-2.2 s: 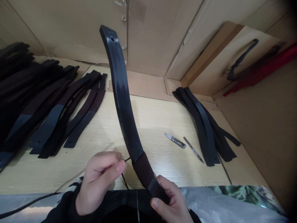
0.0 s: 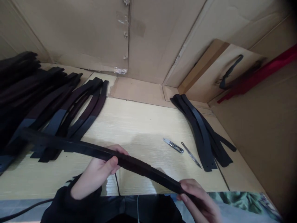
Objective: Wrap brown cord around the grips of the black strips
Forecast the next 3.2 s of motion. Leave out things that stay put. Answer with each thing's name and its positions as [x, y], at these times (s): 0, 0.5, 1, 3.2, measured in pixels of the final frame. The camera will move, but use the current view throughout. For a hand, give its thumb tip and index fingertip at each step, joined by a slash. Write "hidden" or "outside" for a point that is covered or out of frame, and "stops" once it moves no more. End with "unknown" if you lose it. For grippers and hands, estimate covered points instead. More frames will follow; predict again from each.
curved black strip: [117, 157] [123, 156] [113, 167] [128, 153]
left hand: [119, 157]/[128, 158] [119, 147]/[128, 148] [119, 173]/[132, 165] [118, 143]/[125, 150]
right hand: [183, 196]/[182, 189] [191, 197]/[192, 178] [193, 171]/[175, 182] [194, 201]/[190, 203]

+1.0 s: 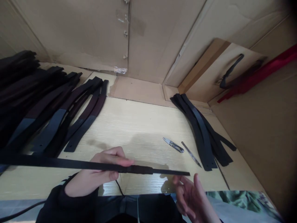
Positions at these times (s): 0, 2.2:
curved black strip: [114, 167] [128, 152]
brown cord: [117, 181] [118, 172]
left hand: [120, 173]/[133, 164] [119, 143]/[125, 150]
right hand: [193, 171]/[176, 182] [194, 200]/[191, 202]

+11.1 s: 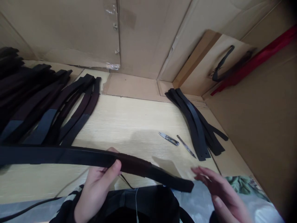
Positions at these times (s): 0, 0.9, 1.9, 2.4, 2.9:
curved black strip: [109, 159] [117, 142] [119, 150] [119, 148] [113, 154]
brown cord: [123, 177] [113, 155] [110, 163] [109, 160] [109, 169]
left hand: [117, 159]/[121, 162] [122, 157]/[119, 167] [123, 154]/[129, 151] [125, 152]/[123, 163] [113, 157]/[115, 151]

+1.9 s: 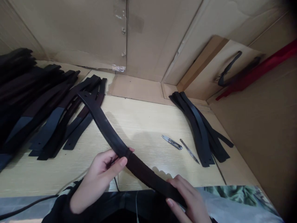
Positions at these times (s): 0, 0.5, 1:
curved black strip: [123, 151] [123, 148] [119, 154]
left hand: [128, 155]/[134, 152] [129, 153]/[127, 164] [118, 157]/[120, 151]
right hand: [167, 198]/[167, 184] [173, 181]/[170, 169] unknown

